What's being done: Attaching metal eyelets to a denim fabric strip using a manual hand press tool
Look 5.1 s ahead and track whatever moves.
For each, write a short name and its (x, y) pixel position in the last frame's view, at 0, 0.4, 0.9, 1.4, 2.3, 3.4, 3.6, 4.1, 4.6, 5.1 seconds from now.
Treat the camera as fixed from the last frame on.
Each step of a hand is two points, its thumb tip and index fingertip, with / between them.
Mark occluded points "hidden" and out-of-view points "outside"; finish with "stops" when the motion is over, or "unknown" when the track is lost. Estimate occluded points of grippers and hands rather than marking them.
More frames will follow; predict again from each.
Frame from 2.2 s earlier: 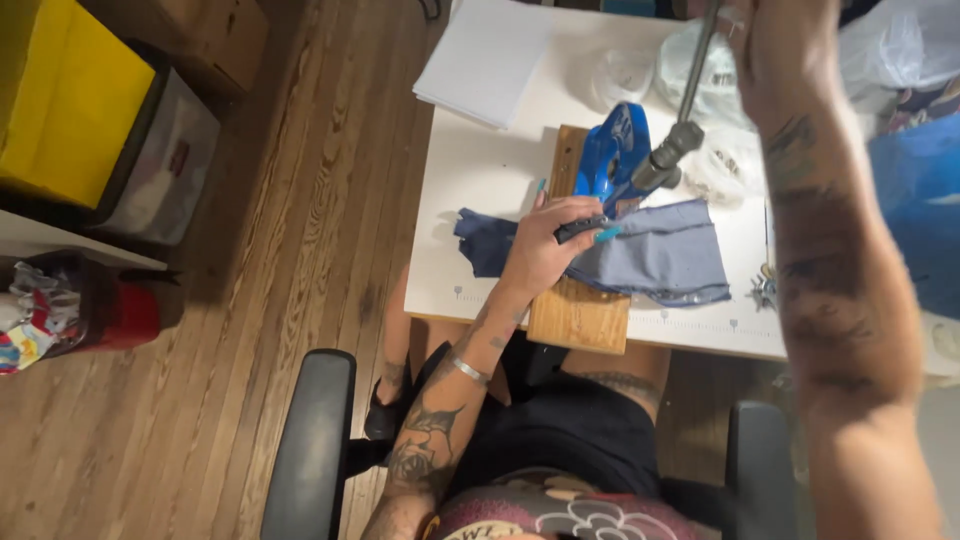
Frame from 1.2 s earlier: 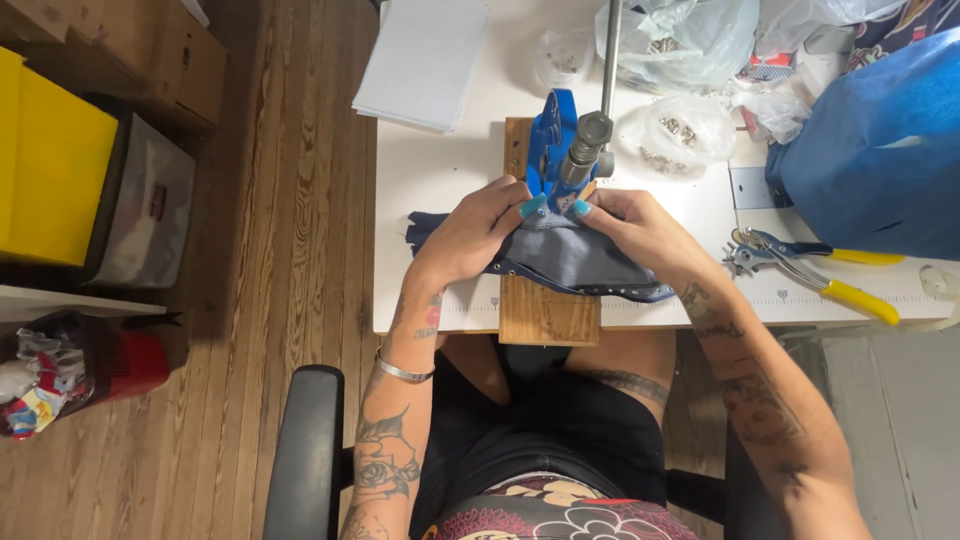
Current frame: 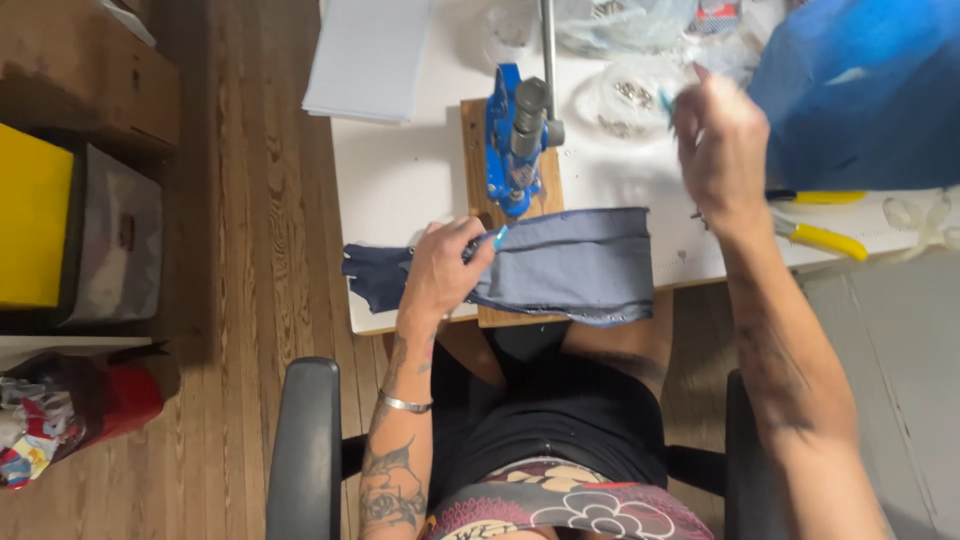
blue denim fabric strip: (521, 267) (517, 278) (512, 275) (512, 279) (516, 277) (507, 275) (513, 274) (532, 275) (516, 250) (519, 237)
left hand: (493, 241)/(477, 255) (485, 245)/(470, 257) (484, 243)/(468, 255) (492, 243)/(475, 251) (493, 246)/(478, 255) (483, 239)/(469, 253) (487, 236)/(469, 250) (496, 235)/(499, 235) (484, 200)/(487, 215) (488, 186)/(488, 209)
right hand: (690, 118)/(678, 120) (610, 105)/(635, 99) (636, 82)/(631, 72) (538, 195)/(537, 186) (602, 166)/(595, 145) (671, 293)/(671, 283) (676, 287)/(673, 285) (694, 220)/(698, 221) (563, 171)/(569, 169) (569, 152)/(575, 145)

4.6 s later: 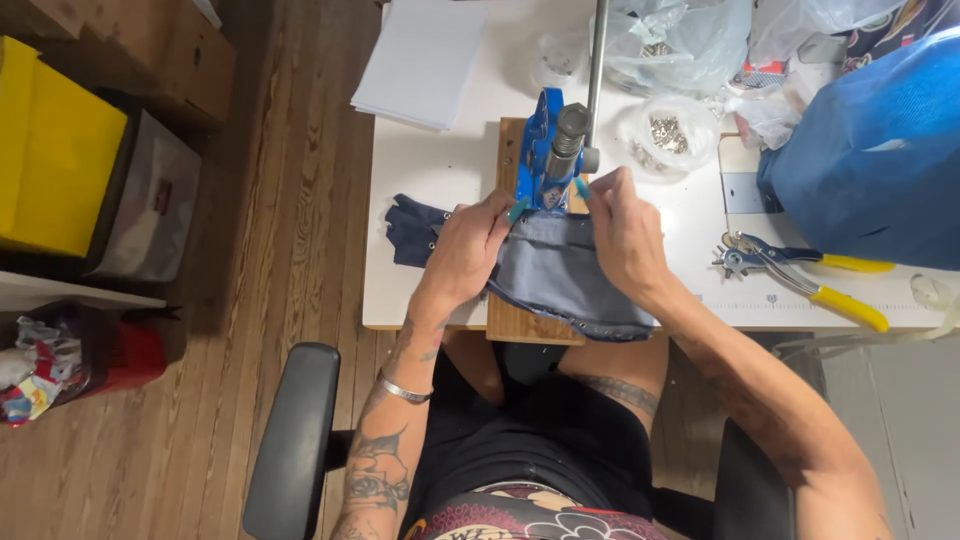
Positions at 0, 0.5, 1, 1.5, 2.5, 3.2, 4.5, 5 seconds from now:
metal lever of the blue hand press: (597, 57) (597, 57) (597, 57) (597, 57) (597, 57) (597, 57) (597, 57) (626, 72)
left hand: (511, 212)/(511, 228) (516, 200)/(512, 222) (524, 207)/(514, 211) (533, 221)/(536, 183) (544, 221)/(536, 200) (548, 229)/(543, 203) (517, 210)/(488, 137) unknown
right hand: (591, 196)/(597, 195) (600, 178)/(607, 173) (581, 195)/(589, 193) (576, 193)/(586, 198) (546, 206)/(556, 217) (546, 218)/(547, 209) stops

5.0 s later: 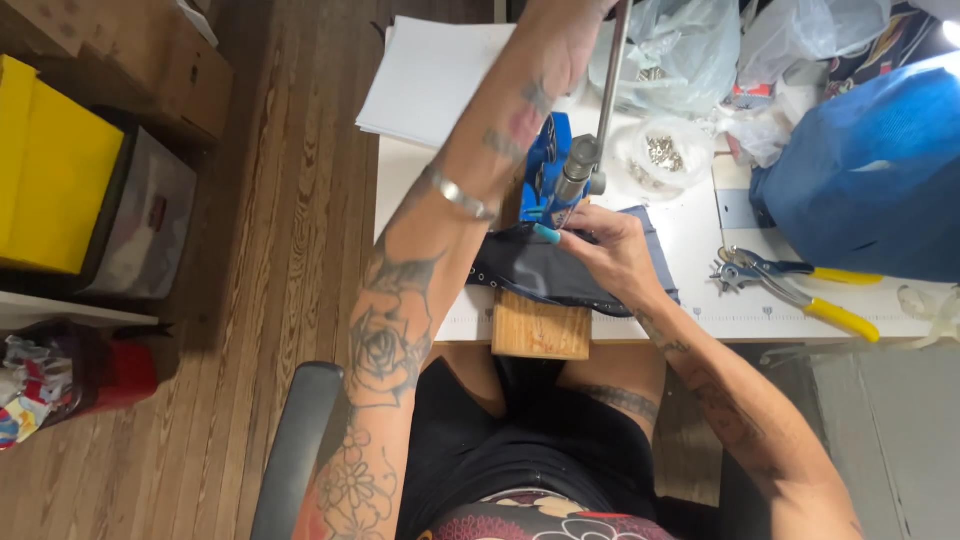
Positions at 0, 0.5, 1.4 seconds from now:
blue denim fabric strip: (545, 268) (430, 243) (512, 259)
metal lever of the blue hand press: (627, 89) (691, 123) (650, 233)
right hand: (552, 230)/(550, 228) (565, 233)/(561, 221) (579, 222)/(573, 196)

